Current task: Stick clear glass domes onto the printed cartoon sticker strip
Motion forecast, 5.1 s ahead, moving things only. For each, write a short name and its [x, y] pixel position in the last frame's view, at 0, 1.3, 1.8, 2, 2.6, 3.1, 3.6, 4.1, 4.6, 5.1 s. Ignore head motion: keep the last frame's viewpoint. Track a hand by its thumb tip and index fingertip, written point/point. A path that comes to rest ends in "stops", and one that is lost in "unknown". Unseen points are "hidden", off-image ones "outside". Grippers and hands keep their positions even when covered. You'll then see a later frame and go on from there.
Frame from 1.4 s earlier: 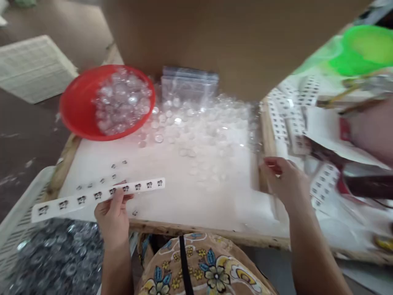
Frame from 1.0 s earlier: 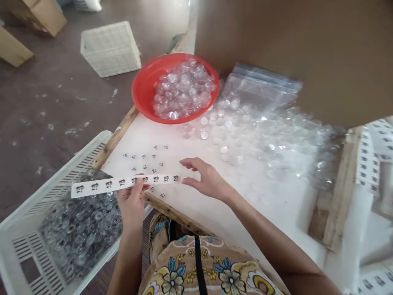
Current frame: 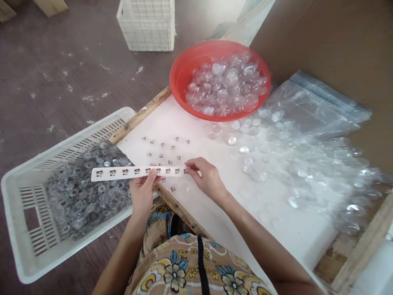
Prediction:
white cartoon sticker strip: [144, 172] [129, 172] [137, 171] [134, 170] [132, 171] [138, 171] [130, 171] [131, 171] [140, 173] [131, 170]
small cartoon sticker: [186, 171] [188, 154] stops
small cartoon sticker: [177, 171] [165, 167] [176, 168] [200, 150] [202, 149] [202, 142] stops
small cartoon sticker: [168, 171] [155, 168] [166, 169] [163, 166] [160, 168] [171, 170] [200, 158] stops
left hand: [156, 171]/[154, 169] [142, 169]/[140, 168] [154, 168]/[152, 168] [150, 167]/[148, 165] [148, 169]/[145, 166] [159, 170]/[158, 167] [147, 168]/[144, 166] [147, 169]/[145, 166] [159, 172]/[162, 171] [139, 168]/[143, 168]
right hand: [188, 169]/[186, 169] [194, 151]/[190, 147] [176, 167]/[176, 171] [202, 150]/[205, 152] [205, 148]/[203, 149] [173, 170]/[171, 169] [202, 157]/[203, 159] [198, 156]/[196, 157] [167, 170]/[163, 169] [195, 161]/[196, 163]

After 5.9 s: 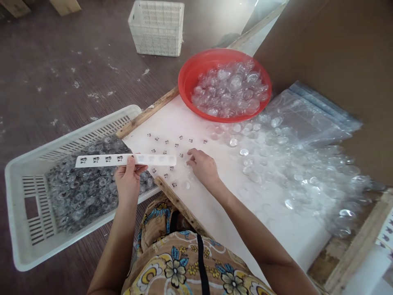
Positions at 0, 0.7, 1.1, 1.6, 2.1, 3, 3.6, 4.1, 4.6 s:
white cartoon sticker strip: [127, 160] [154, 165] [158, 162] [156, 163] [161, 164] [175, 166] [178, 165] [165, 165] [153, 161]
left hand: [133, 157]/[136, 159] [157, 166]/[167, 167] [160, 162]/[170, 161] [153, 162]/[164, 162] [158, 161]/[169, 161] [181, 174]/[180, 183] [187, 171]/[188, 180] [177, 170]/[177, 170] [166, 167]/[168, 165]
right hand: [192, 161]/[187, 157] [175, 167]/[168, 164] [187, 161]/[184, 164] [220, 151]/[221, 153] [210, 145]/[208, 140] [177, 167]/[176, 167] [183, 164]/[182, 164] [208, 158]/[210, 160] [209, 163]/[207, 164]

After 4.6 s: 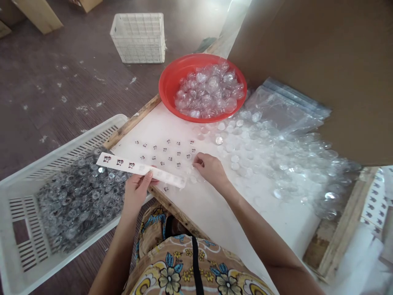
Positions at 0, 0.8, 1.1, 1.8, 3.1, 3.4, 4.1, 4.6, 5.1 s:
white cartoon sticker strip: [141, 169] [165, 174] [161, 175] [150, 175] [167, 179] [168, 182] [110, 174] [123, 175] [172, 188]
left hand: [153, 173]/[156, 171] [177, 184]/[174, 197] [169, 180]/[171, 180] [161, 179]/[164, 178] [179, 192]/[178, 201] [180, 191]/[179, 200] [123, 178]/[125, 173] [136, 179]/[139, 177] [180, 192]/[179, 200]
right hand: [198, 164]/[196, 165] [161, 171]/[161, 174] [187, 156]/[190, 159] [190, 165]/[187, 166] [163, 171]/[161, 175] [162, 169]/[162, 169] [186, 178]/[187, 180] [185, 173]/[182, 174] [156, 165]/[158, 161]

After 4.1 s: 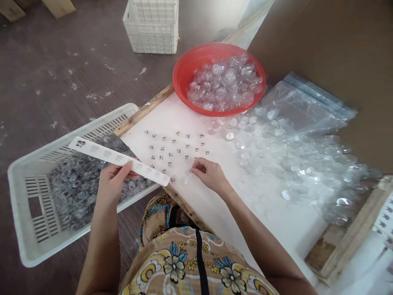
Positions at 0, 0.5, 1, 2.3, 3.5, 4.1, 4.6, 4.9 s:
white cartoon sticker strip: [120, 160] [132, 162] [180, 178] [129, 162] [156, 161] [162, 186] [174, 194] [173, 166]
left hand: [132, 164]/[134, 161] [145, 166]/[147, 166] [187, 183]/[186, 190] [141, 167]/[142, 166] [164, 164]/[165, 164] [168, 165]/[166, 175] [185, 177]/[187, 191] [190, 173]/[189, 169]
right hand: [193, 170]/[194, 172] [192, 166]/[188, 166] [167, 153]/[168, 150] [183, 174]/[182, 175] [211, 161]/[204, 157] [202, 157]/[196, 155] [200, 168]/[197, 174] [197, 167]/[194, 171]

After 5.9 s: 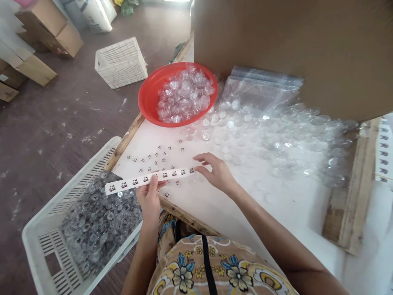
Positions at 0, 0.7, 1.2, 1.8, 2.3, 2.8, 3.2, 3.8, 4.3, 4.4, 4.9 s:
white cartoon sticker strip: [151, 179] [145, 180] [137, 179] [152, 183] [151, 182] [140, 182] [139, 183] [146, 183] [145, 179] [140, 179] [138, 180]
left hand: [157, 176]/[159, 176] [150, 178]/[151, 178] [142, 176]/[143, 177] [158, 182]/[161, 180] [159, 179]/[160, 177] [145, 180]/[148, 180] [145, 181]/[147, 181] [153, 181]/[155, 179] [153, 177]/[154, 175] [147, 177]/[149, 176] [144, 178]/[146, 178]
right hand: [196, 166]/[194, 163] [202, 163]/[203, 166] [204, 168]/[204, 169] [198, 169]/[197, 168] [187, 176]/[185, 177] [204, 155]/[206, 157] [203, 158]/[203, 159] [194, 160]/[192, 158] [184, 170]/[186, 172] [196, 165]/[199, 167] [203, 178]/[203, 180]

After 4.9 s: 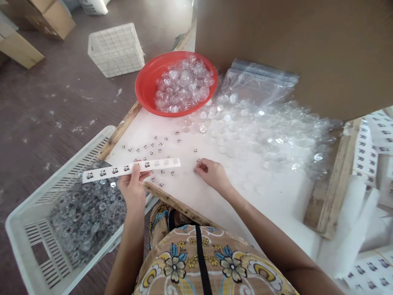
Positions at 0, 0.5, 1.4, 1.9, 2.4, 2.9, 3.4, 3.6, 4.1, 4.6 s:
white cartoon sticker strip: [132, 168] [133, 166] [142, 167] [116, 170] [117, 171] [99, 178] [89, 184] [91, 180] [80, 186] [77, 187]
left hand: [139, 165]/[141, 166] [139, 164]/[141, 165] [152, 165]/[154, 165] [122, 167]/[123, 167] [124, 167]/[125, 167] [105, 174]/[106, 173] [95, 178]/[98, 178] [97, 174]/[99, 175] [83, 181]/[86, 181] [84, 179]/[88, 181]
right hand: [198, 169]/[198, 171] [202, 168]/[207, 156] [162, 164]/[160, 168] [188, 170]/[189, 171] [186, 168]/[185, 168] [167, 181]/[165, 153] [171, 150]/[173, 134] [154, 161]/[151, 147] [128, 169]/[131, 153] [190, 152]/[191, 139]

